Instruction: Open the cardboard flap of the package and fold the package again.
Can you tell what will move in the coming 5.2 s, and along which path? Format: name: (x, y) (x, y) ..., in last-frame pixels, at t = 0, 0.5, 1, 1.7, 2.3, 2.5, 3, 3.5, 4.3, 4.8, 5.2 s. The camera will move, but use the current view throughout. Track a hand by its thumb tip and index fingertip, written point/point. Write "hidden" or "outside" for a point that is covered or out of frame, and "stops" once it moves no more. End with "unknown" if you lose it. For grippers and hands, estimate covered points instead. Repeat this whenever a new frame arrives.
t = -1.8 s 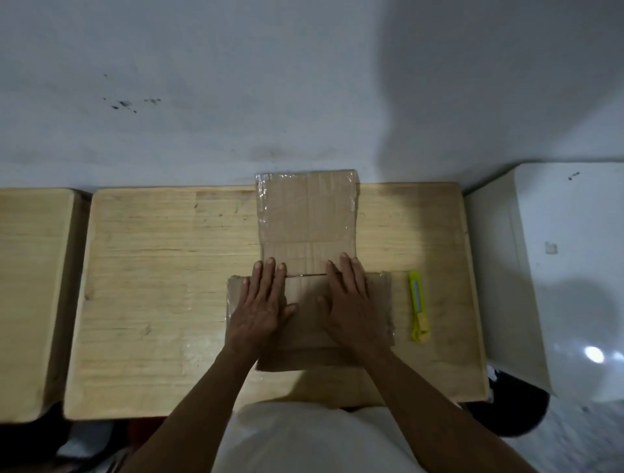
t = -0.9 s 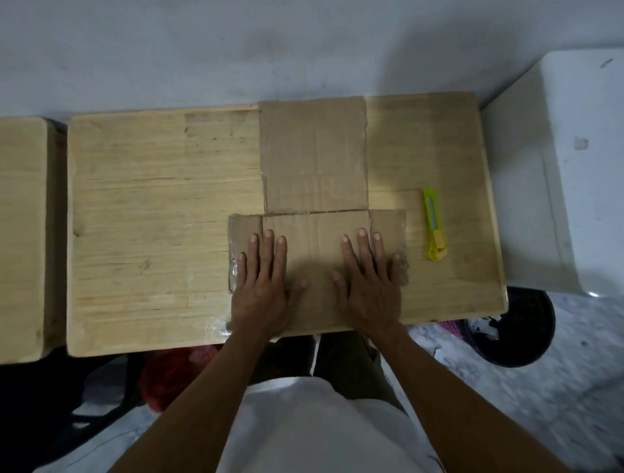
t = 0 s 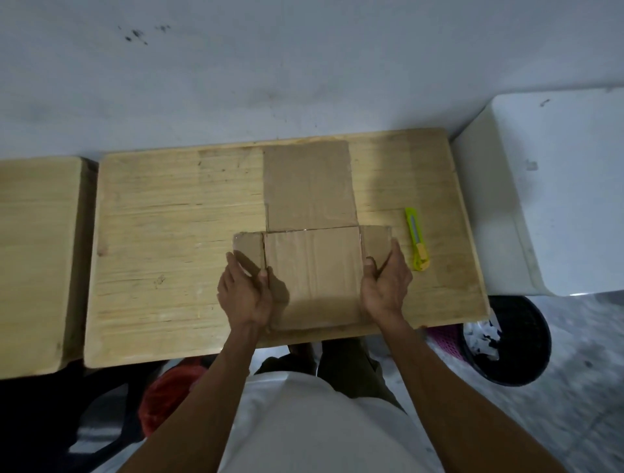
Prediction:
taped brown cardboard package: (311, 241) (310, 239) (307, 238) (306, 232) (307, 227) (307, 228) (306, 228) (306, 223) (315, 261) (317, 272) (315, 282)
left hand: (264, 269)/(230, 257) (273, 258)/(248, 240) (295, 275)/(282, 248) (292, 266)/(279, 244) (274, 237)/(268, 217) (275, 233)/(268, 213) (282, 233)/(252, 206) (239, 199)/(260, 199) (254, 193)/(284, 225) (293, 226)/(297, 224) (301, 262)/(283, 234)
right hand: (372, 261)/(397, 240) (369, 251)/(379, 231) (326, 276)/(333, 249) (327, 251)/(338, 225) (339, 226)/(343, 210) (335, 224)/(345, 204) (328, 233)/(354, 196) (367, 185)/(366, 181) (359, 192)/(336, 211) (333, 221)/(338, 213) (325, 261)/(340, 230)

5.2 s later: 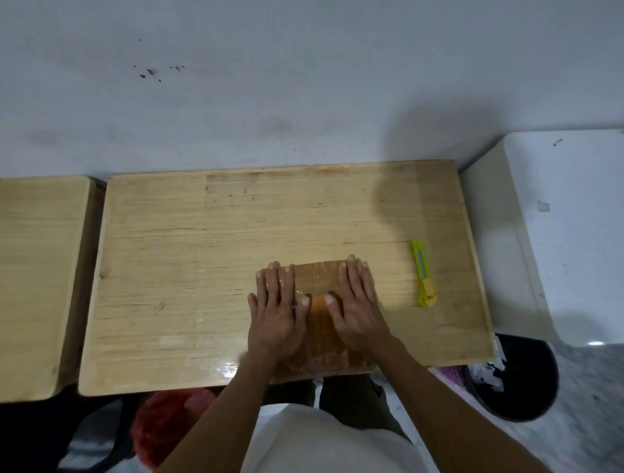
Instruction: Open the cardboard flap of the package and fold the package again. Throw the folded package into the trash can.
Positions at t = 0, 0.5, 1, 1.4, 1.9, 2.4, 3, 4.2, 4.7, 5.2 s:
taped brown cardboard package: (318, 317) (316, 284) (314, 281) (314, 280) (314, 282) (314, 283) (332, 296) outside outside outside
left hand: (305, 297)/(287, 265) (303, 265)/(284, 237) (301, 273)/(282, 248) (302, 275)/(280, 248) (302, 272)/(284, 247) (301, 271)/(284, 246) (316, 270)/(303, 235) outside outside outside/(614, 373)
right hand: (329, 296)/(345, 263) (329, 263)/(345, 235) (326, 270)/(344, 243) (324, 271)/(344, 245) (324, 271)/(343, 243) (328, 270)/(351, 248) (354, 271)/(391, 240) outside outside outside

